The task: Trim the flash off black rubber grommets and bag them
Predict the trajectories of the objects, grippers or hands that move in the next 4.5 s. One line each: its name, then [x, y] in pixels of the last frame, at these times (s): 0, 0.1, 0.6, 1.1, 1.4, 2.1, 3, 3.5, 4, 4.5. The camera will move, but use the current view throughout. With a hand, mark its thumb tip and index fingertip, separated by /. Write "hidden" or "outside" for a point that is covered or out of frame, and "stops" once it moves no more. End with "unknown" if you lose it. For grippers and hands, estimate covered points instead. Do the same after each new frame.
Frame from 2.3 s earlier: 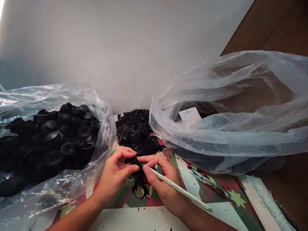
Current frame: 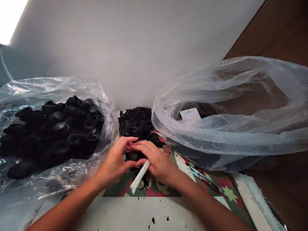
white stick-shaped trimming tool: [141, 175] [142, 172] [138, 174] [142, 181] [143, 185] [152, 180] [141, 186] [172, 149] [163, 160] [159, 165]
black ribbed rubber grommet: [134, 156] [134, 156] [136, 156] [138, 160] [137, 161] [128, 154] [137, 163] [140, 161] [139, 157] [137, 157]
left hand: [138, 161]/[138, 141] [134, 160]/[140, 142] [129, 157]/[144, 147] [134, 162]/[140, 160] [132, 161]/[138, 165] [132, 155]/[132, 151] [140, 167]/[142, 167] [140, 169]/[142, 160] [145, 165]/[143, 153] [140, 162]/[140, 152]
right hand: [137, 158]/[129, 151] [136, 158]/[132, 151] [137, 152]/[140, 157] [144, 158]/[142, 163] [142, 160]/[143, 167] [147, 153]/[141, 153] [146, 159]/[142, 166] [158, 143]/[160, 152] [143, 159]/[144, 163] [149, 152]/[157, 168]

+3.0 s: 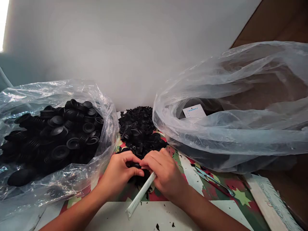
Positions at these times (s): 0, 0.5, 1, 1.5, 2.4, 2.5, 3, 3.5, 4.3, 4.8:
white stick-shaped trimming tool: [142, 192] [174, 151] [165, 163] [161, 169] [173, 161] [173, 158] [161, 165] [164, 155] [157, 152] [178, 185]
black ribbed rubber grommet: [138, 167] [140, 165] [139, 161] [136, 162] [142, 163] [143, 163] [42, 125] hidden hidden hidden
black ribbed rubber grommet: hidden hidden hidden hidden hidden hidden [119, 166] [119, 166] [140, 164] [134, 156]
left hand: [141, 171]/[143, 171] [141, 174]/[142, 164] [145, 169]/[143, 157] [139, 167]/[140, 156] [146, 172]/[142, 157] [147, 173]/[143, 158] [43, 131]/[52, 124] [34, 127]/[45, 129] [147, 175]/[144, 158] [137, 158]/[139, 151]
right hand: [147, 162]/[143, 170] [159, 145]/[161, 155] [143, 163]/[145, 167] [150, 156]/[159, 172] [148, 160]/[152, 172] [148, 159]/[152, 173] [147, 161]/[147, 168] [152, 153]/[152, 160] [147, 151]/[147, 161] [150, 161]/[147, 161]

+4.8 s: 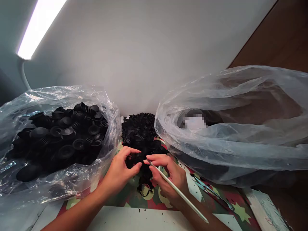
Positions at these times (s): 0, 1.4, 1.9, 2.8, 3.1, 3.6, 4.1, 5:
white stick-shaped trimming tool: [178, 191] [173, 177] [138, 178] [150, 178] [158, 168] [167, 165] [166, 179] [146, 183]
black ribbed rubber grommet: [136, 160] [132, 153] [135, 159] [136, 153] [140, 158] [139, 161] [142, 156] [142, 161]
left hand: [139, 162]/[141, 155] [137, 152]/[138, 147] [140, 165]/[141, 158] [137, 153]/[135, 145] [145, 163]/[145, 151] [144, 164]/[142, 155] [144, 162]/[142, 149] [134, 163]/[146, 146]
right hand: [152, 165]/[149, 165] [157, 152]/[149, 147] [139, 157]/[142, 164] [144, 160]/[147, 168] [145, 157]/[148, 167] [147, 156]/[150, 171] [148, 158]/[149, 169] [142, 164]/[146, 162]

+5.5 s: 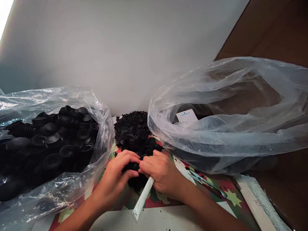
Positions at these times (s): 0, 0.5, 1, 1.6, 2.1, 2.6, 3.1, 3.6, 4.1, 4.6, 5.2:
white stick-shaped trimming tool: [144, 196] [140, 208] [151, 178] [149, 210] [141, 185] [160, 152] [160, 164] [167, 153] [161, 159] [157, 165] [150, 166]
black ribbed rubber grommet: [134, 167] [137, 169] [132, 162] [125, 157] [133, 164] [139, 162] [137, 161] [133, 158] [128, 160] [28, 136] hidden
left hand: [136, 168]/[141, 167] [137, 161]/[134, 160] [133, 162]/[134, 161] [128, 157]/[131, 155] [132, 161]/[134, 160] [137, 165]/[136, 157] [138, 165]/[138, 155] [130, 155]/[135, 152] [127, 156]/[134, 152] [32, 137]/[40, 127] [70, 132]/[77, 129]
right hand: [141, 166]/[143, 176] [143, 172]/[147, 188] [144, 157]/[144, 162] [147, 170]/[141, 180] [141, 160]/[136, 162] [153, 149]/[154, 155] [141, 159]/[142, 166] [149, 149]/[150, 161] [147, 153]/[147, 160] [145, 163]/[146, 167] [143, 163]/[147, 172]

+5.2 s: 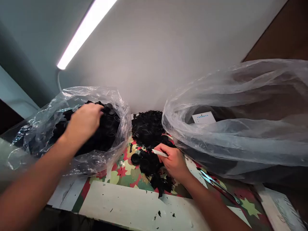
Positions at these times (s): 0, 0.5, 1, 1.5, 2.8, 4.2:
white stick-shaped trimming tool: [160, 153] [166, 152] [180, 162] [170, 172] [150, 169] [161, 163]
black ribbed rubber grommet: [136, 159] [135, 144] [146, 146] stops
left hand: [102, 118]/[106, 117] [134, 150]/[142, 145] [147, 150]/[144, 141] [149, 153]/[146, 146] [150, 154]/[151, 142] [150, 153]/[149, 145]
right hand: [155, 150]/[157, 158] [158, 145]/[154, 152] [160, 145]/[156, 144] [153, 151]/[151, 155] [149, 153]/[149, 150] [155, 145]/[153, 152]

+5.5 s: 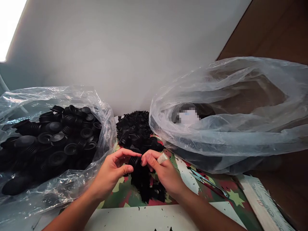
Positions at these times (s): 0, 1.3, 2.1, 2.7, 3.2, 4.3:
white stick-shaped trimming tool: [162, 159] [172, 202] [188, 174] [171, 191] [168, 184] [176, 194]
black ribbed rubber grommet: hidden [99, 143] [132, 158] [132, 160] [134, 158] [131, 159]
left hand: [138, 166]/[138, 157] [104, 143]/[96, 139] [133, 160]/[135, 151] [135, 163]/[134, 157] [137, 162]/[133, 157] [133, 165]/[128, 155]
right hand: [144, 153]/[144, 167] [159, 192]/[163, 189] [161, 157]/[148, 161] [143, 169]/[142, 175] [152, 156]/[146, 159] [147, 169]/[147, 178]

